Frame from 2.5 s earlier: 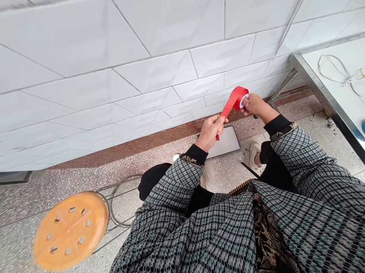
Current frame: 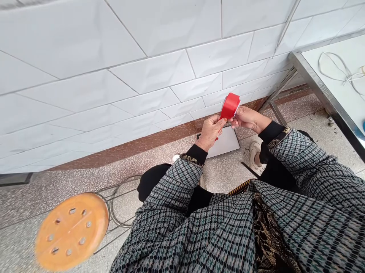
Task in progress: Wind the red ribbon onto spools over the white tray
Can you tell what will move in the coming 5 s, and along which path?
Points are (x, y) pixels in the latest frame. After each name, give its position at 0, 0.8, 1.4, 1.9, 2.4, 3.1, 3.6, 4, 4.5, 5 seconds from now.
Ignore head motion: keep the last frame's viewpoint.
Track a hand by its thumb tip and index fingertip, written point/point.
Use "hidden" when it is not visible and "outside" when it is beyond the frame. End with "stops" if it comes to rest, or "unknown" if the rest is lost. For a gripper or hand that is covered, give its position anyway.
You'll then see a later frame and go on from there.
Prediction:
red ribbon on white spool: (231, 105) (227, 112) (236, 101) (233, 101) (231, 103) (228, 115) (213, 109) (201, 106) (207, 113) (217, 111)
left hand: (230, 114)/(223, 124) (228, 125)/(227, 115) (226, 114)/(222, 121) (226, 114)/(224, 122) (225, 114)/(224, 122) (232, 129)/(226, 110) (213, 115)/(208, 115) (200, 112)/(198, 116) (208, 122)/(205, 120) (213, 115)/(209, 125)

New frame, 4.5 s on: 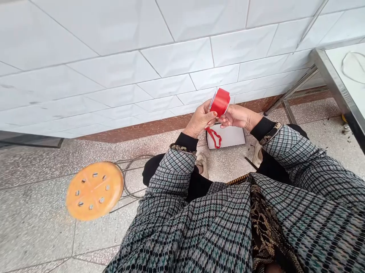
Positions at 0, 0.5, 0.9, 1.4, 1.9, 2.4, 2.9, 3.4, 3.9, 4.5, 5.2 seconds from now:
red ribbon on white spool: (220, 102) (229, 102) (231, 96) (234, 93) (234, 93) (231, 99) (228, 100) (199, 96) (217, 96) (226, 96) (226, 99)
left hand: (221, 110)/(217, 109) (226, 104)/(220, 114) (229, 105)/(228, 110) (228, 103)/(226, 93) (227, 107)/(221, 94) (232, 108)/(230, 98) (229, 110)/(226, 103) (197, 96)/(199, 106) (210, 102)/(210, 110) (220, 105)/(213, 113) (227, 111)/(224, 100)
right hand: (209, 106)/(218, 114) (233, 101)/(232, 99) (222, 94)/(230, 106) (224, 91)/(231, 102) (227, 93)/(231, 100) (218, 101)/(226, 108) (219, 100)/(225, 105) (199, 97)/(202, 109) (220, 95)/(228, 95) (227, 97)/(229, 103) (220, 105)/(222, 111)

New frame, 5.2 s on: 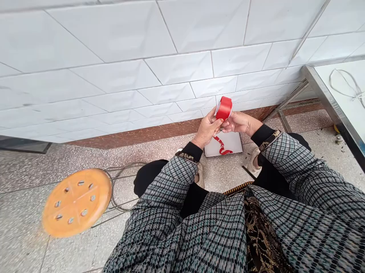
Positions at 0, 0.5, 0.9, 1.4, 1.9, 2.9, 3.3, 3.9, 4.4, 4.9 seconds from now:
red ribbon on white spool: (224, 108) (222, 112) (227, 108) (226, 111) (226, 112) (225, 112) (224, 110) (224, 113) (228, 111) (236, 105)
left hand: (225, 118)/(223, 108) (222, 121)/(222, 116) (226, 120)/(223, 123) (228, 121)/(224, 108) (226, 123)/(225, 116) (224, 117)/(221, 126) (223, 117)/(224, 114) (224, 117)/(223, 120) (226, 120)/(223, 121) (221, 116)/(214, 120)
right hand: (218, 113)/(220, 119) (221, 114)/(222, 118) (227, 110)/(228, 113) (218, 117)/(222, 121) (216, 116)/(223, 125) (228, 111)/(228, 113) (223, 112)/(224, 119) (221, 118)/(222, 124) (232, 112)/(230, 111) (240, 103)/(241, 99)

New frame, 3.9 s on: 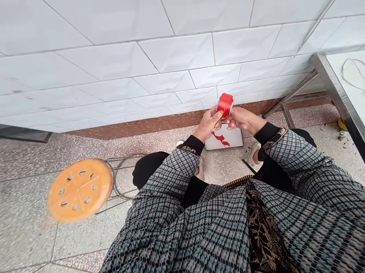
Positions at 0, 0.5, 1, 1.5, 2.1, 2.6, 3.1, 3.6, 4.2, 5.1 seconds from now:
red ribbon on white spool: (225, 105) (229, 103) (238, 97) (231, 99) (232, 97) (228, 104) (225, 106) (232, 99) (228, 103) (230, 101)
left hand: (225, 110)/(224, 113) (227, 113)/(224, 113) (221, 108)/(214, 112) (226, 110)/(220, 117) (228, 111)/(221, 116) (230, 116)/(226, 104) (225, 115)/(223, 115) (226, 111)/(224, 115) (226, 112)/(228, 103) (227, 111)/(222, 117)
right hand: (221, 111)/(222, 117) (233, 104)/(231, 103) (242, 95)/(243, 91) (231, 100)/(232, 105) (226, 100)/(229, 106) (219, 109)/(223, 115) (222, 109)/(225, 112) (229, 102)/(229, 106) (219, 104)/(225, 112) (234, 105)/(232, 103)

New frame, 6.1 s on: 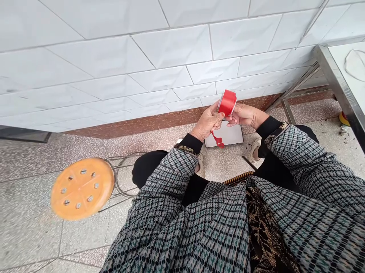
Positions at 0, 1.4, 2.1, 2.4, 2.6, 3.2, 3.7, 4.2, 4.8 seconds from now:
left hand: (227, 113)/(228, 109) (226, 110)/(228, 107) (224, 105)/(217, 115) (224, 106)/(217, 117) (225, 110)/(220, 116) (225, 111)/(222, 112) (224, 105)/(218, 116) (229, 111)/(223, 111) (225, 108)/(219, 115)
right hand: (216, 108)/(226, 114) (218, 106)/(223, 107) (224, 104)/(226, 107) (229, 103)/(228, 106) (224, 105)/(227, 110) (216, 108)/(225, 118) (226, 106)/(229, 112) (214, 107)/(226, 114) (226, 104)/(226, 104)

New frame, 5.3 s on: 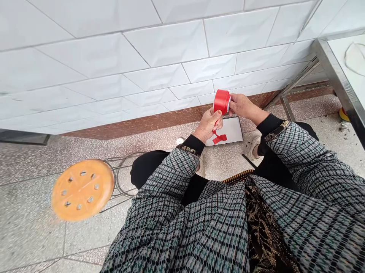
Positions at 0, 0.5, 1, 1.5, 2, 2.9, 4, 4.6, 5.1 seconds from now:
red ribbon on white spool: (222, 102) (224, 102) (222, 103) (224, 102) (224, 102) (224, 101) (218, 107) (215, 127) (221, 134)
left hand: (222, 107)/(216, 118) (228, 113)/(224, 107) (223, 109)/(216, 117) (226, 110)/(222, 111) (229, 114)/(223, 109) (226, 108)/(220, 116) (223, 117)/(213, 89) (221, 126)/(211, 119) (224, 131)/(218, 129)
right hand: (224, 103)/(225, 107) (211, 108)/(225, 113) (226, 102)/(226, 103) (223, 104)/(227, 110) (213, 109)/(224, 115) (228, 100)/(228, 101) (211, 109)/(218, 118) (218, 131)/(218, 131) (222, 136)/(221, 137)

